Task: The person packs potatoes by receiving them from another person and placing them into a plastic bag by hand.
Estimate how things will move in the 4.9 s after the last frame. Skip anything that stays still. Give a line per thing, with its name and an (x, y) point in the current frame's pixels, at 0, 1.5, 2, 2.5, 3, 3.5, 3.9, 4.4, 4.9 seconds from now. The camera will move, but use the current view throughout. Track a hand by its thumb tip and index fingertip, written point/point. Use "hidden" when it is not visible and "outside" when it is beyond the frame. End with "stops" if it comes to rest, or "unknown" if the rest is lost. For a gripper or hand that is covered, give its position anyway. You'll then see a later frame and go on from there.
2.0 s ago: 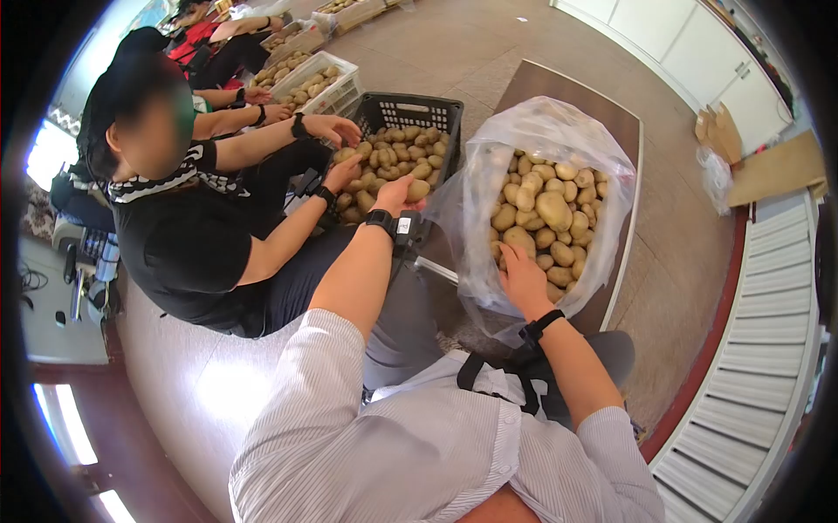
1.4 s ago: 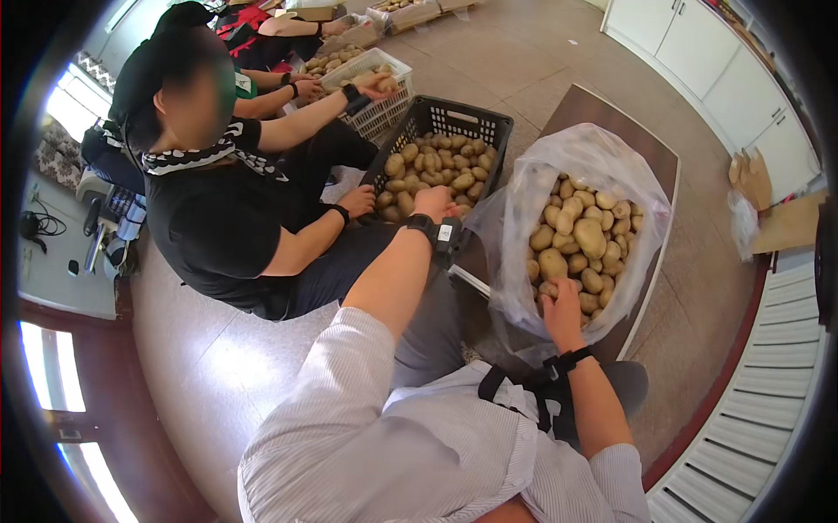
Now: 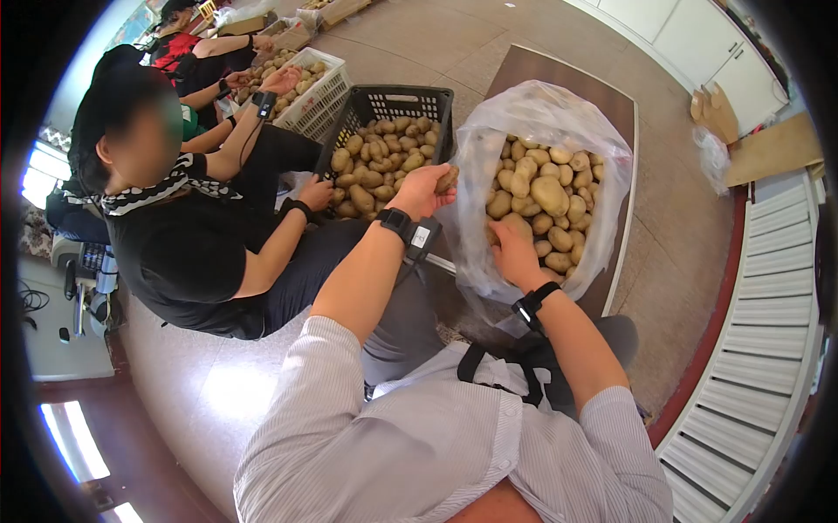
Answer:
oblong potato: (492, 234) (506, 240) (480, 213) (452, 181) (414, 176) (406, 179) hidden hidden hidden
large potato: (516, 226) (516, 226) (516, 226) (516, 226) (516, 226) (516, 229) (513, 236) (508, 234) (497, 230)
left hand: (446, 162)/(453, 169) (419, 168)/(419, 172) (489, 190)/(490, 200) (454, 160)/(458, 170) (406, 162)/(413, 166) (406, 168)/(410, 172) (405, 186)/(403, 187) (437, 163)/(438, 169) (500, 195)/(497, 203)
right hand: (498, 240)/(495, 221) (513, 236)/(513, 226) (497, 202)/(489, 207) (510, 236)/(513, 213) (516, 245)/(519, 212) (513, 245)/(531, 210) (515, 241)/(530, 219) (526, 225)/(515, 222) (525, 209)/(497, 224)

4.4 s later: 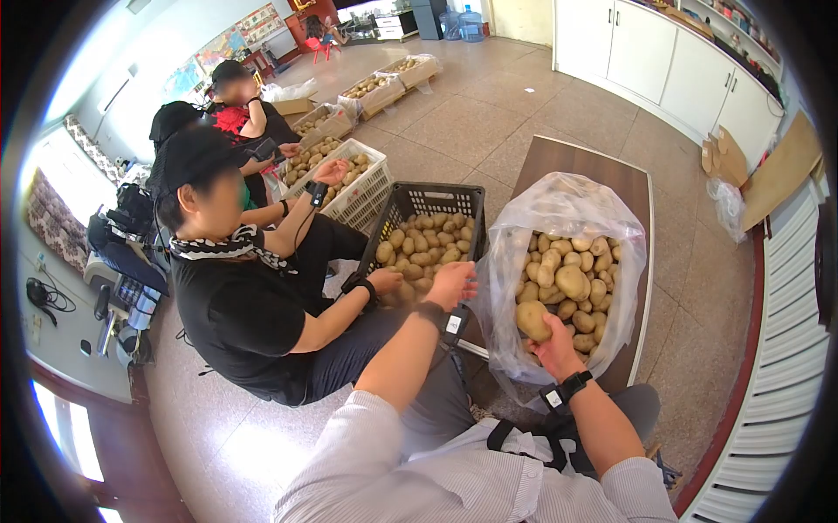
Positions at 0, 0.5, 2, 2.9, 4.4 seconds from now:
large potato: (533, 320) (522, 317) (447, 282) hidden hidden
left hand: (471, 260)/(472, 264) (524, 286)/(522, 293) (444, 260)/(447, 269) (436, 281)/(437, 279) (466, 268)/(465, 270)
right hand: (548, 311)/(539, 309) (546, 297)/(523, 312) (563, 331)/(566, 323) (523, 352)/(525, 333) (525, 362)/(525, 349)

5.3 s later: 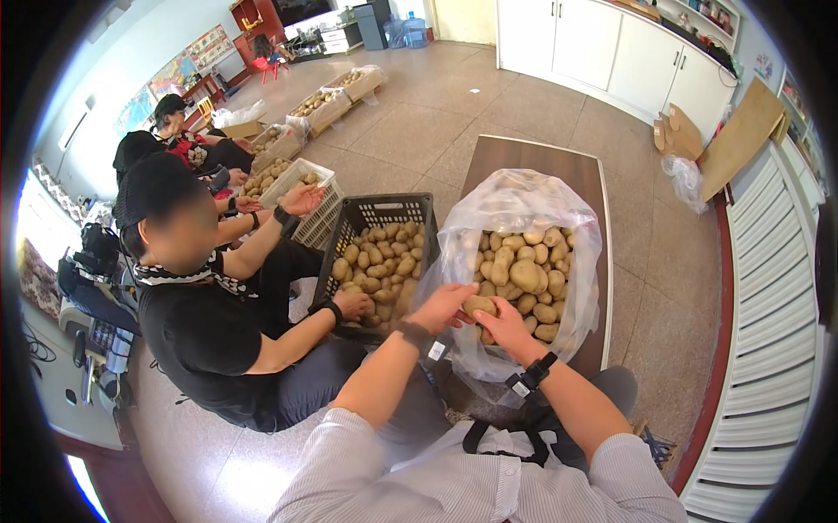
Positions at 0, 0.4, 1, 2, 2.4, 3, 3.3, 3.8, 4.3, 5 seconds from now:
medium oval potato: (479, 306) (472, 305) (414, 281) hidden hidden hidden hidden hidden hidden hidden
pale oval potato: hidden hidden (488, 335) hidden hidden (500, 310) (470, 310) (468, 307) (424, 283) (397, 289)
left hand: (474, 282)/(474, 291) (474, 283)/(475, 292) (404, 270)/(413, 272) (395, 294)/(390, 296) (406, 282)/(407, 280) (434, 273)/(435, 274) (463, 284)/(465, 291) (472, 290)/(475, 297) (419, 267)/(427, 272) (394, 279)/(398, 280)
right hand: (478, 310)/(482, 301) (483, 302)/(481, 300) (500, 342)/(495, 329) (488, 339)/(490, 337) (490, 346)/(490, 337) (500, 302)/(496, 310) (481, 296)/(474, 314) (487, 300)/(484, 320) (532, 334)/(542, 320) (507, 342)/(508, 333)

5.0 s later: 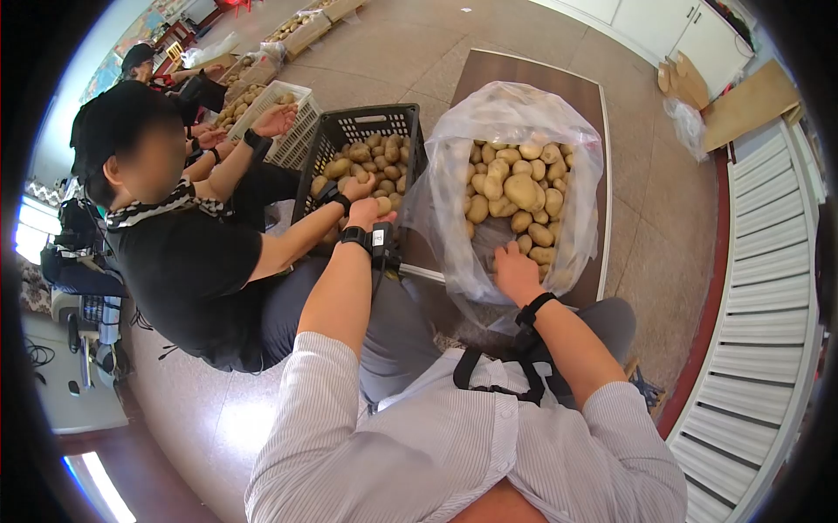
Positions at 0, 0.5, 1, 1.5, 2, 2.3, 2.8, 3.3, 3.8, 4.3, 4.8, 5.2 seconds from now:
small round potato: (506, 258) (507, 254) (469, 224) (429, 193) (388, 198) hidden hidden hidden hidden hidden hidden hidden
tan potato: hidden hidden hidden hidden hidden hidden hidden (500, 239) (469, 230) (441, 207) hidden hidden
left hand: (378, 195)/(382, 196) (403, 183)/(403, 184) (475, 201)/(478, 215) (426, 173)/(431, 181) (383, 187)/(391, 188) (389, 197)/(389, 196) (392, 187)/(393, 183) (424, 183)/(424, 185) (471, 207)/(473, 215) (444, 193)/(448, 197) (392, 180)/(397, 182) (390, 193)/(388, 188)
right hand: (502, 264)/(503, 254) (505, 240)/(510, 242) (482, 211)/(475, 220) (525, 233)/(544, 221) (509, 249)/(523, 229) (496, 262)/(503, 238) (493, 259)/(500, 240) (510, 228)/(502, 224) (485, 213)/(470, 221) (485, 249)/(490, 238) (502, 274)/(504, 261) (502, 275)/(506, 263)

